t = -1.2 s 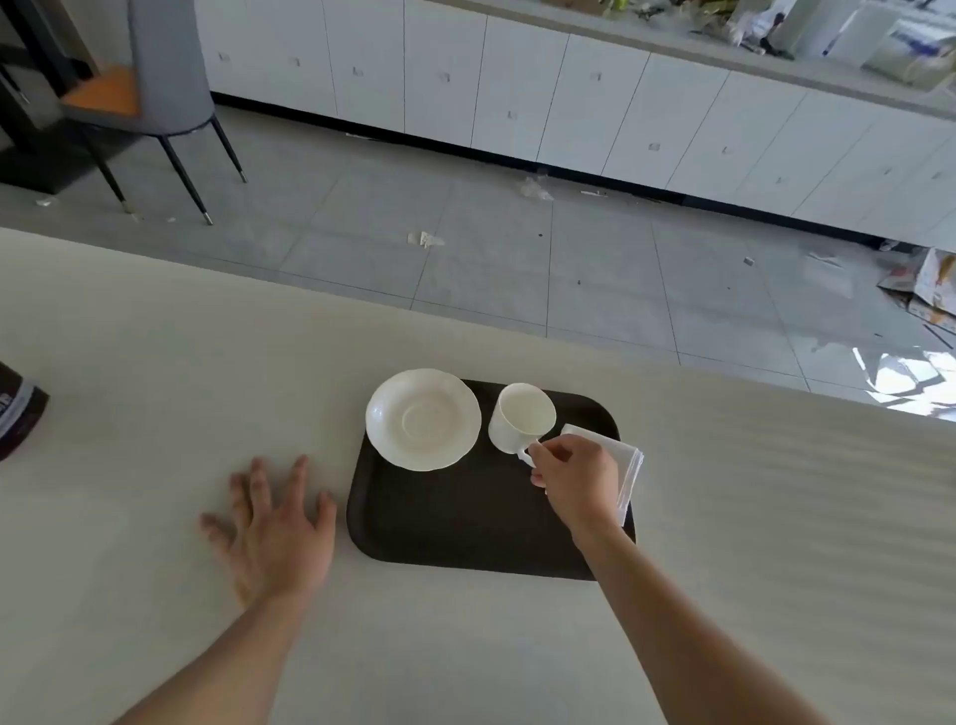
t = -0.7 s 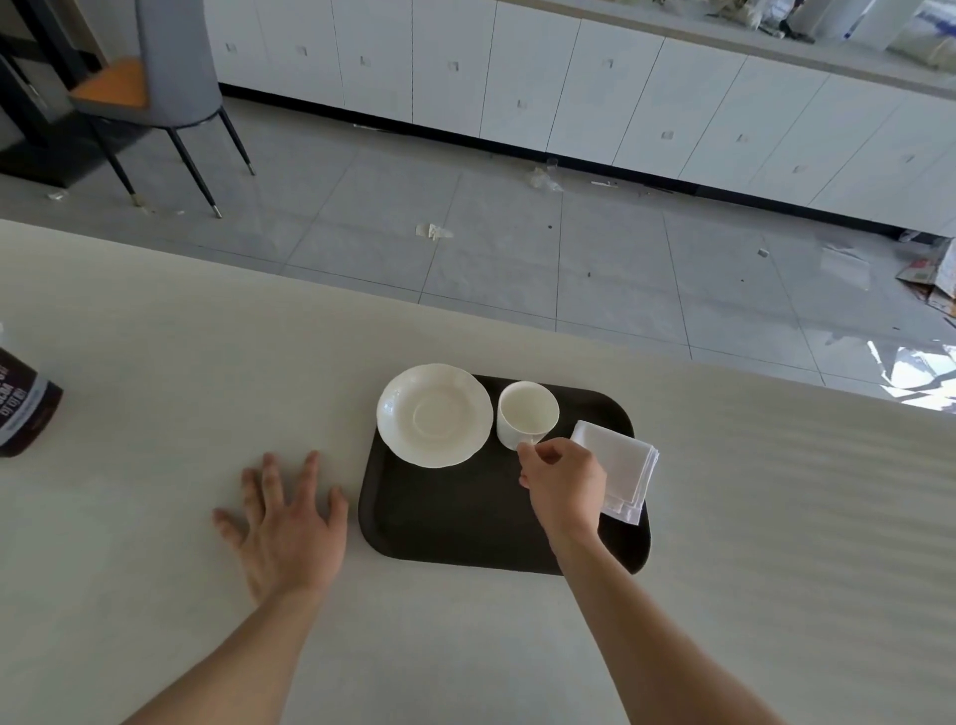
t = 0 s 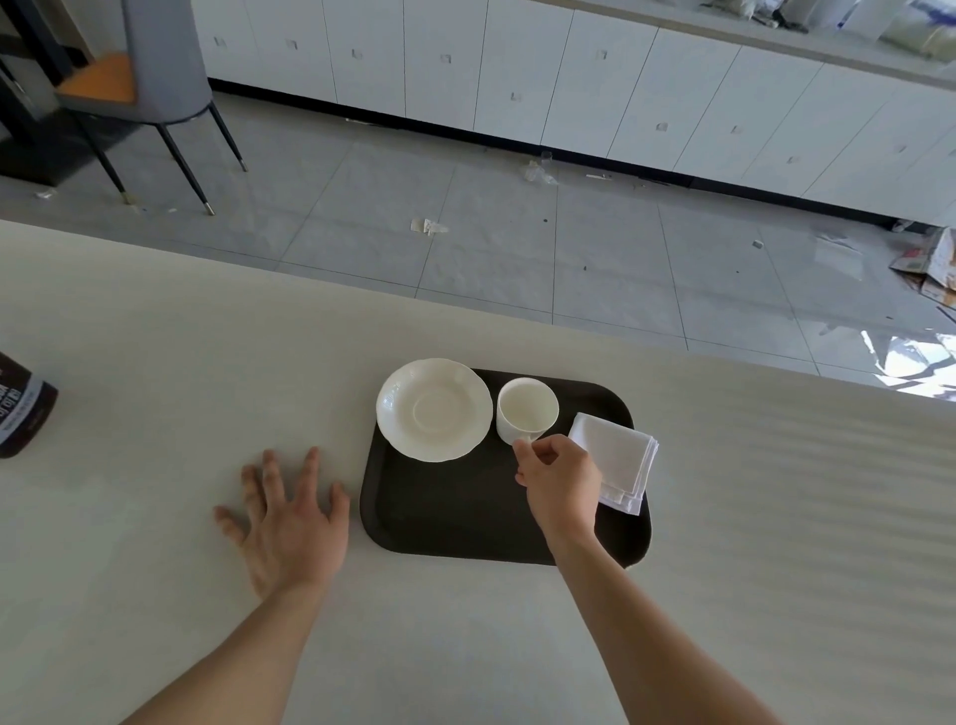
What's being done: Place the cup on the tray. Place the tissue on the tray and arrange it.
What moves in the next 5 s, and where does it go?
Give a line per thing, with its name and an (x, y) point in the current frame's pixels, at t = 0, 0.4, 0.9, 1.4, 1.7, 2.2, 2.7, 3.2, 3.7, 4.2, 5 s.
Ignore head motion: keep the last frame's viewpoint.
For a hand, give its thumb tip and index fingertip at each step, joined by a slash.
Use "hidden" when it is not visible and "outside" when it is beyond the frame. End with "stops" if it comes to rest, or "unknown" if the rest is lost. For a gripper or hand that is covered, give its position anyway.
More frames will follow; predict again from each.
folded white tissue: (615, 460) (615, 460) (626, 464) (640, 466) (638, 460) (624, 448) (615, 441) (606, 419) stops
left hand: (335, 487)/(308, 453) (335, 488)/(309, 452) (345, 530)/(332, 491) (604, 510)/(591, 462) (607, 504)/(577, 454) (594, 521)/(578, 475) (576, 535)/(570, 486) (574, 532)/(562, 501) (594, 522)/(576, 470) (599, 522)/(579, 466) (594, 524)/(565, 474)
right hand: (521, 435)/(523, 456) (519, 435)/(527, 457) (609, 503)/(604, 501) (663, 473)/(669, 474) (650, 455)/(654, 470) (636, 457)/(641, 445) (593, 484)/(593, 481) (587, 467)/(586, 454) (596, 441)/(619, 395) (599, 448)/(620, 399) (615, 475)/(608, 456)

